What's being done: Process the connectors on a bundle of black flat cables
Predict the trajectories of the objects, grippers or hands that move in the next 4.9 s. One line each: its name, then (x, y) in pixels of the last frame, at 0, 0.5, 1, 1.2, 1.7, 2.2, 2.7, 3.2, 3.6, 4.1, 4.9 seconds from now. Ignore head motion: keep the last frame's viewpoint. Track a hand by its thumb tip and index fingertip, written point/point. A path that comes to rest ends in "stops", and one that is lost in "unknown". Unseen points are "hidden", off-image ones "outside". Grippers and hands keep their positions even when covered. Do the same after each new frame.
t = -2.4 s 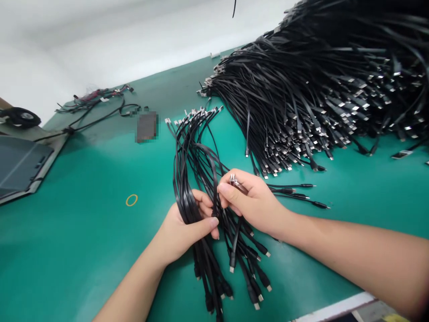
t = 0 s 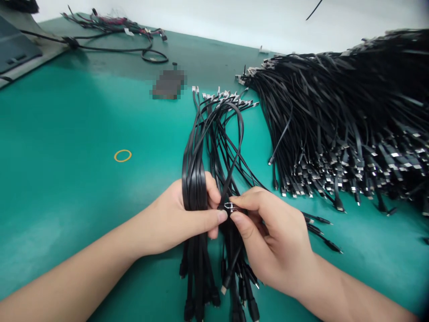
small metal nail clipper: (233, 207) (233, 209) (242, 205) (251, 210) (254, 214) (249, 204) (236, 206) (234, 208) (234, 209) (291, 203) (231, 224)
left hand: (229, 213)/(216, 204) (229, 216)/(215, 207) (230, 217)/(217, 210) (231, 219)/(217, 210) (234, 225)/(219, 214) (232, 218)/(218, 210) (232, 214)/(218, 205) (232, 215)/(218, 206) (233, 214)/(219, 207) (229, 210)/(220, 206) (219, 209)/(220, 200)
right hand: (237, 216)/(232, 214) (238, 212)/(233, 214) (240, 209)/(234, 203) (229, 211)/(229, 204) (231, 210)/(229, 211) (247, 206)/(235, 200) (235, 216)/(230, 208) (236, 219)/(228, 213) (235, 217)/(229, 214) (284, 209)/(285, 191) (210, 239)/(216, 236)

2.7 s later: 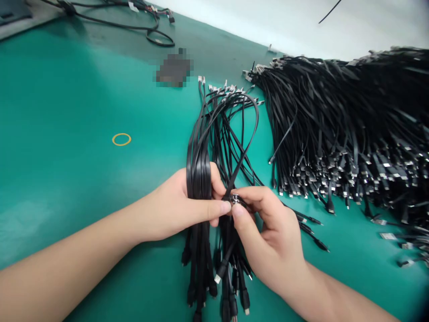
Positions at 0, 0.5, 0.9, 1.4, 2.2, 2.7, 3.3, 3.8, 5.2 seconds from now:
small metal nail clipper: (237, 199) (235, 201) (236, 202) (296, 198) (231, 217) (280, 179) (287, 179) (234, 215) (244, 190)
single black flat cable: hidden hidden hidden hidden hidden (253, 194) (260, 204) hidden hidden
left hand: (234, 206)/(221, 196) (234, 207)/(220, 197) (235, 206)/(221, 198) (232, 202)/(222, 198) (222, 200)/(222, 192) (229, 215)/(227, 195) (228, 211)/(227, 200) (229, 207)/(227, 193) (234, 211)/(219, 199)
right hand: (236, 209)/(231, 200) (237, 212)/(230, 205) (236, 210)/(230, 206) (287, 204)/(294, 186) (209, 230)/(215, 227) (265, 176)/(261, 188) (275, 173)/(273, 189) (218, 223)/(227, 223) (249, 196)/(239, 206)

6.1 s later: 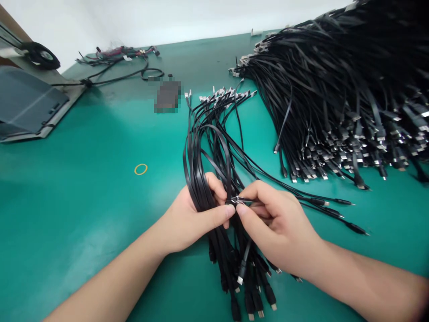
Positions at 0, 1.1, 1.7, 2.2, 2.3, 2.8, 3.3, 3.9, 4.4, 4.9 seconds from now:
bundle of black flat cables: (201, 193) (202, 193) (202, 193) (200, 193) (200, 192) (201, 195) (201, 195) (201, 197) (200, 195) (195, 201)
small metal nail clipper: (241, 201) (241, 196) (243, 197) (246, 196) (244, 198) (241, 199) (240, 199) (242, 196) (245, 183) (252, 178)
left hand: (237, 207)/(223, 201) (237, 204)/(223, 200) (238, 205)/(222, 199) (234, 205)/(221, 200) (234, 206)/(222, 201) (234, 206)/(222, 201) (231, 206)/(221, 200) (231, 209)/(220, 204) (236, 213)/(220, 210) (237, 211)/(224, 212)
right hand: (239, 206)/(240, 214) (240, 202)/(237, 211) (240, 201)/(240, 212) (246, 197)/(241, 202) (245, 199)/(240, 204) (241, 202)/(237, 207) (240, 202)/(237, 207) (243, 194)/(241, 202) (242, 183)/(237, 192) (240, 174)/(236, 182)

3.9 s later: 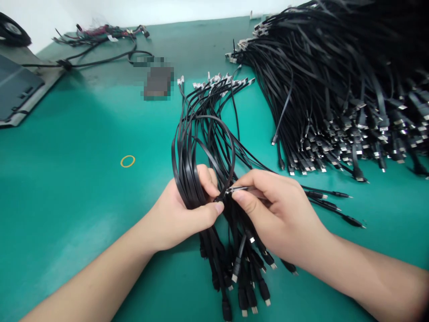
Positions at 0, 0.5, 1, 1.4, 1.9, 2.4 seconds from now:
bundle of black flat cables: (192, 191) (191, 189) (183, 196) (190, 176) (184, 193) (188, 173)
small metal nail clipper: (237, 190) (240, 176) (247, 170) (256, 164) hidden hidden
left hand: (224, 203)/(213, 198) (230, 208)/(213, 205) (230, 206)/(216, 207) (215, 175)/(218, 180) (212, 169)/(207, 163) (209, 163)/(208, 161)
right hand: (237, 187)/(235, 195) (237, 176)/(231, 185) (234, 165)/(231, 175) (253, 158)/(232, 160) (244, 210)/(242, 194) (239, 191)/(240, 181)

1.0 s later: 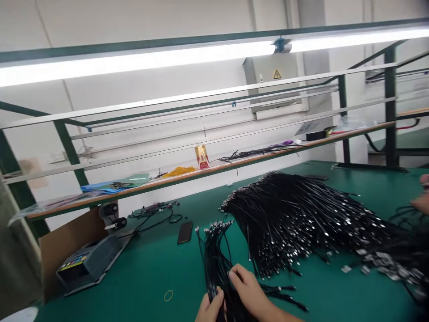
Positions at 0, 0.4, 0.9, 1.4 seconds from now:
left hand: (227, 287)/(227, 302) (224, 284)/(227, 291) (222, 276)/(220, 276) (221, 276)/(220, 278)
right hand: (229, 271)/(231, 281) (234, 266)/(229, 270) (237, 296)/(236, 289) (238, 293)/(239, 288)

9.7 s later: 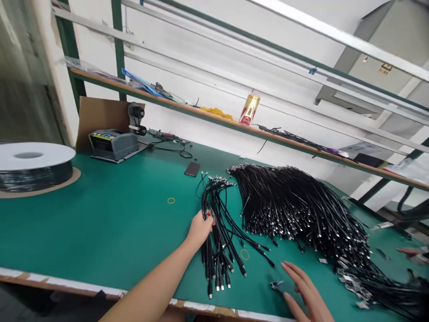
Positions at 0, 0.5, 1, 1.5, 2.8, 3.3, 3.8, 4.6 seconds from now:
bundle of black flat cables: (205, 216) (208, 216) (203, 214) (207, 214) (211, 208) stops
small metal nail clipper: (277, 285) (290, 273) (234, 215) (224, 224) (226, 225) (246, 209) (241, 210) (237, 213)
single black flat cable: hidden hidden hidden hidden hidden (236, 213) (228, 214) (225, 214)
left hand: (215, 213)/(214, 219) (216, 213)/(216, 217) (213, 212)/(212, 214) (218, 216)/(216, 219) (223, 208)/(220, 207) (225, 210)/(221, 213) (226, 219)/(223, 218) (226, 216)/(223, 216)
right hand: (284, 294)/(278, 268) (289, 278)/(284, 270) (226, 213)/(225, 216) (218, 222)/(219, 228) (219, 226)/(224, 232) (239, 206)/(236, 212) (233, 209)/(231, 211) (235, 215)/(234, 205)

